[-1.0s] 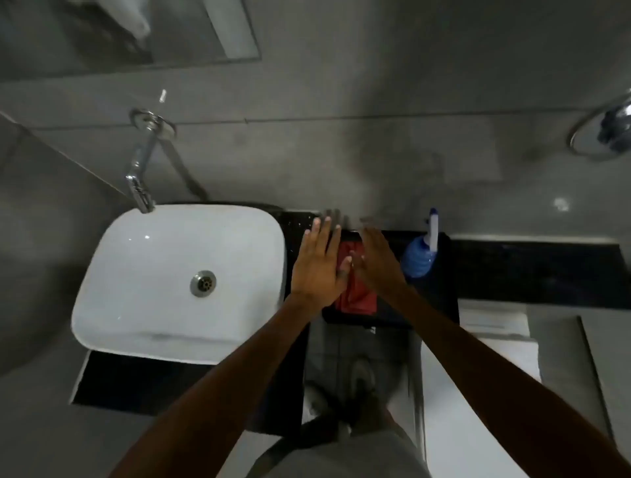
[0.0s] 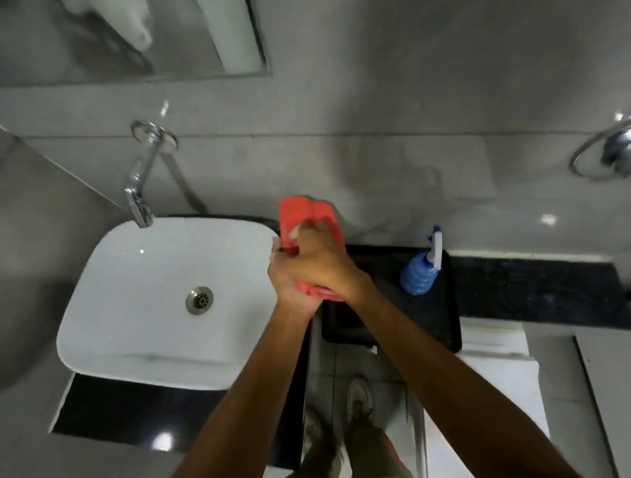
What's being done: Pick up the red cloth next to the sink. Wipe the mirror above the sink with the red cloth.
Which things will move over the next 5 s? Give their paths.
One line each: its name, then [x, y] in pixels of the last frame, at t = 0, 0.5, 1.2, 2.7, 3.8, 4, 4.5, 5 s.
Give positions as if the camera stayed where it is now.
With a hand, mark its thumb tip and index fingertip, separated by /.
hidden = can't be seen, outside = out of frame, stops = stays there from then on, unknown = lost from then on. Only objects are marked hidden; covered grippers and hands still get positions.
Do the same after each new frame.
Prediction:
red cloth: [312, 244] outside hidden outside hidden hidden hidden hidden
left hand: [300, 227]/[311, 240] outside unknown

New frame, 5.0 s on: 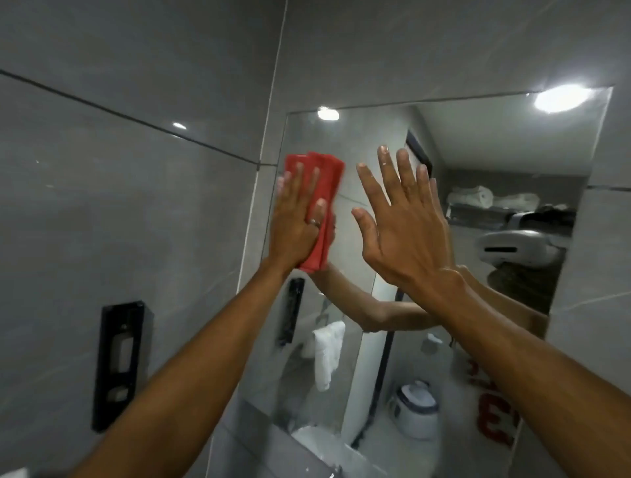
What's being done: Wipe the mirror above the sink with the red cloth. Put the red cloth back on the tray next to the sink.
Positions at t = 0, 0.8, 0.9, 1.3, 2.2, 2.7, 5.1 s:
red cloth: [312, 209] [314, 309] [301, 310] [271, 352] [338, 425] outside outside
left hand: [319, 201]/[307, 168] [329, 307]/[316, 270] [314, 304]/[300, 273] [279, 340]/[251, 325] [357, 421]/[339, 379] outside/[467, 450] outside
right hand: [357, 208]/[370, 162] [357, 306]/[370, 257] [356, 318]/[368, 268] [434, 369]/[439, 314] [458, 444]/[460, 390] outside/[620, 455] outside

